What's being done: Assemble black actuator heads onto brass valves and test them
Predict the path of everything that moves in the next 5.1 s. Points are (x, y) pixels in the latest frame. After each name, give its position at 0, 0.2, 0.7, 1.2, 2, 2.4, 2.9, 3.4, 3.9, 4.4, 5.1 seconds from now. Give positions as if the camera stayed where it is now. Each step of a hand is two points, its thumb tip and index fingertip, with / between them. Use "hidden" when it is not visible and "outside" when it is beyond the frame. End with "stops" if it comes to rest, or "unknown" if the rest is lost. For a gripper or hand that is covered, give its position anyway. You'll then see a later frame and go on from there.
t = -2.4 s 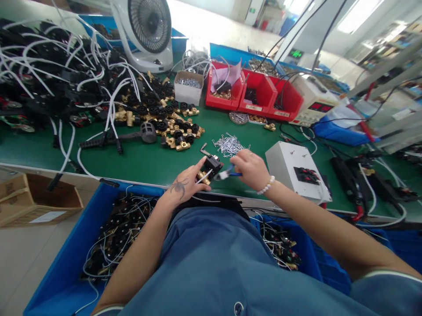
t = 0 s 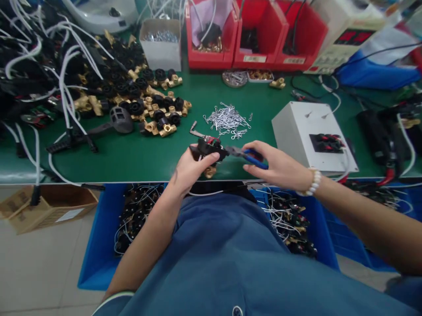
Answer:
blue-handled pliers: (248, 156) (253, 164) (244, 165) (231, 156) (230, 152) (237, 146) (258, 121) (226, 164) (249, 130) (229, 149) (242, 154)
black actuator head with white cable: (210, 148) (212, 155) (203, 153) (207, 145) (206, 143) (204, 144) (205, 143) (204, 144) (203, 144) (202, 144) (206, 145)
brass valve with black collar: (210, 170) (211, 180) (206, 170) (202, 163) (200, 161) (198, 159) (198, 160) (197, 160) (196, 159) (195, 159) (207, 171)
left hand: (223, 152)/(215, 149) (213, 148)/(218, 152) (214, 159)/(194, 143) (214, 169)/(194, 140) (206, 164)/(199, 144) (203, 161)/(199, 145) (204, 163)/(200, 144) (204, 162)/(200, 143) (203, 162)/(199, 143) (202, 161)/(198, 144) (214, 156)/(193, 130)
right hand: (244, 165)/(241, 154) (254, 171)/(252, 153) (241, 177)/(238, 164) (239, 148)/(229, 145) (243, 149)/(233, 145) (240, 148)/(235, 143) (242, 135)/(235, 130) (239, 155)/(231, 154) (240, 137)/(233, 133) (237, 149)/(232, 148) (237, 162)/(239, 154)

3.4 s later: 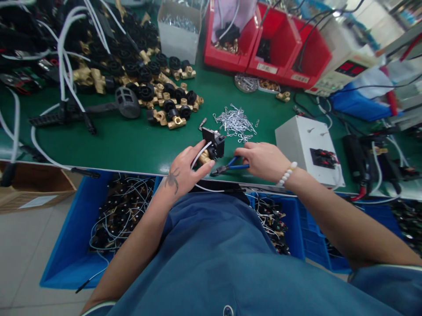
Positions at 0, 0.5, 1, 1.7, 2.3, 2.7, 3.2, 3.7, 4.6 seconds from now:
blue-handled pliers: (231, 166) (261, 136) (236, 152) (250, 159) (274, 180) (288, 202) (270, 240) (264, 240) (255, 235)
black actuator head with white cable: (214, 143) (213, 143) (212, 143) (215, 144) (236, 164) (242, 187) (223, 222) (220, 230) (213, 238)
brass valve with black collar: (204, 158) (203, 157) (203, 157) (217, 170) (235, 189) (247, 218) (235, 262) (233, 266) (231, 264)
metal retaining clip: hidden hidden hidden hidden (237, 176) (245, 201) (226, 248) (223, 253) (221, 252)
left hand: (212, 161)/(208, 141) (211, 160)/(208, 141) (211, 160)/(207, 141) (222, 156)/(203, 127) (238, 163)/(230, 163) (245, 185)/(238, 177) (241, 239)/(236, 202) (245, 236)/(240, 233) (232, 237)/(229, 227)
right hand: (244, 159)/(237, 156) (251, 141)/(244, 136) (244, 153)/(239, 151) (245, 165)/(246, 158) (278, 180)/(278, 164) (293, 199)/(289, 182) (278, 233)/(271, 218) (273, 231)/(264, 217) (261, 233)/(254, 220)

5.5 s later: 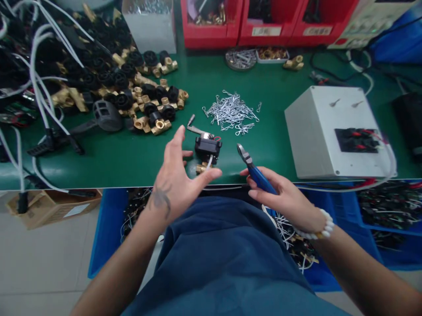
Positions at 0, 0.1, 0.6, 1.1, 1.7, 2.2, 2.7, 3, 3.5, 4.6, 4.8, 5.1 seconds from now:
blue-handled pliers: (255, 171) (257, 171) (253, 155) (236, 148) (267, 119) (246, 140) (255, 126) (244, 134) (276, 113) (247, 138) (238, 146) (240, 146)
black actuator head with white cable: (208, 147) (209, 147) (209, 141) (202, 132) (204, 132) (209, 135) stops
brass valve with black collar: (204, 168) (210, 169) (202, 159) (195, 150) (196, 149) (201, 151) stops
left hand: (223, 171)/(185, 124) (234, 182)/(192, 137) (220, 173)/(198, 132) (208, 164)/(196, 130) (210, 157)/(200, 130) (212, 154)/(204, 133) (213, 154)/(206, 132) (215, 154)/(207, 132) stops
right hand: (243, 190)/(239, 176) (246, 183)/(244, 168) (251, 160)/(243, 148) (246, 154)/(239, 145) (255, 133)/(246, 123) (255, 144)/(247, 138) (258, 135)/(248, 130) (257, 140)/(250, 137) (257, 131)/(249, 126) (254, 142)/(249, 139) (254, 150)/(249, 147) (255, 151)/(250, 149)

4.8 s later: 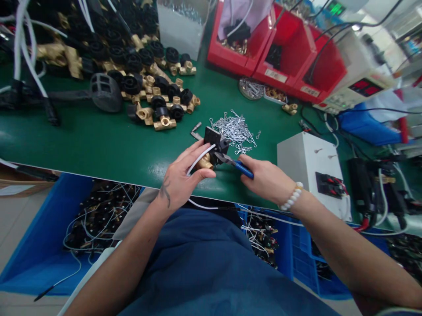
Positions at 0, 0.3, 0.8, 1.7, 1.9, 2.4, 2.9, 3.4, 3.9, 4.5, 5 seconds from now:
blue-handled pliers: (236, 164) (237, 165) (268, 152) (296, 144) (244, 163) (235, 163) (293, 145) (237, 163) (264, 161) (254, 179) (248, 190)
black actuator head with white cable: (216, 145) (215, 145) (216, 145) (216, 145) (216, 148) (216, 146) (216, 145) (215, 147) (218, 158) (225, 151) (198, 163)
brass valve with black collar: (205, 162) (205, 161) (205, 161) (205, 161) (206, 163) (205, 161) (204, 160) (203, 162) (200, 164) (210, 173) (186, 179)
metal retaining clip: hidden hidden hidden hidden hidden hidden hidden hidden (212, 165) (226, 172) (194, 174)
left hand: (218, 171)/(213, 144) (218, 170)/(213, 144) (217, 168)/(213, 143) (217, 168)/(213, 144) (217, 167)/(212, 144) (217, 167)/(213, 144) (215, 166)/(212, 144) (215, 165)/(212, 144) (198, 156)/(205, 151) (220, 184)/(215, 153) (187, 166)/(179, 166)
right hand: (250, 172)/(246, 168) (250, 173)/(246, 170) (253, 163)/(248, 158) (260, 153)/(256, 148) (249, 166)/(245, 164) (249, 168)/(244, 165) (258, 154)/(250, 148) (245, 171)/(241, 167) (239, 171)/(241, 169) (239, 191)/(231, 182) (238, 196)/(240, 184)

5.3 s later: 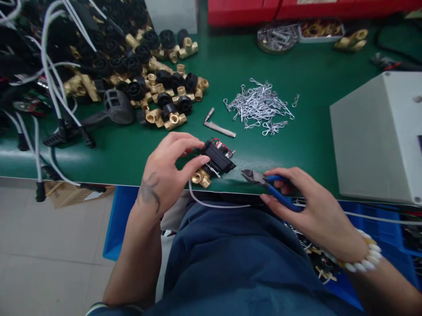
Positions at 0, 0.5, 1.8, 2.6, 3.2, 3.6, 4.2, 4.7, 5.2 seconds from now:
blue-handled pliers: (270, 185) (287, 222) (313, 284) outside outside outside (271, 154) (276, 153) (276, 153)
black actuator head with white cable: (218, 157) (220, 155) (263, 216) (262, 275) (257, 281) (222, 256) (235, 220) (290, 235) hidden
brass valve with black collar: (202, 177) (208, 176) (247, 247) (249, 311) outside (214, 283) (231, 273) (289, 282) outside
metal retaining clip: (212, 169) (218, 167) (262, 238) (256, 297) (253, 297) (289, 262) hidden hidden hidden
left hand: (207, 156)/(204, 148) (231, 185)/(216, 132) (254, 234)/(274, 201) (260, 297)/(262, 259) (252, 300)/(260, 265) (220, 269)/(222, 236) (254, 248)/(224, 202) outside/(277, 186) unknown
right hand: (262, 193)/(263, 177) (275, 249)/(270, 237) (314, 309)/outside outside outside/(273, 313) outside/(311, 314) (259, 164)/(265, 144) (300, 225)/(243, 263) unknown

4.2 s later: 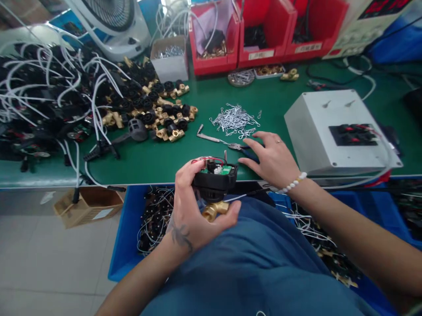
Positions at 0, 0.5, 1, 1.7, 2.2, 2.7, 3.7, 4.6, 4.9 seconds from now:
black actuator head with white cable: (215, 178) (232, 167) (238, 172) (219, 195) (148, 159) (199, 159) stops
brass valve with black collar: (215, 209) (241, 199) (250, 206) (253, 211) (318, 165) (316, 63) (337, 29) (305, 65) (319, 67)
brass valve with black collar: (289, 75) (289, 75) (289, 75) (289, 75) (289, 75) (289, 75) (303, 30) (277, 50) (278, 55)
left hand: (232, 201)/(205, 162) (275, 214)/(223, 146) (278, 219)/(230, 148) (230, 191)/(222, 167) (168, 151)/(159, 146) (208, 154)/(196, 147) (208, 157)/(196, 150) (207, 156)/(193, 149) (207, 156)/(193, 148)
right hand: (238, 157)/(242, 145) (248, 174)/(223, 206) (261, 184)/(227, 216) (237, 225)/(243, 209) (295, 162)/(308, 157) (305, 49)/(301, 61) (313, 12)/(282, 47) (268, 34)/(269, 65) (275, 35)/(265, 65)

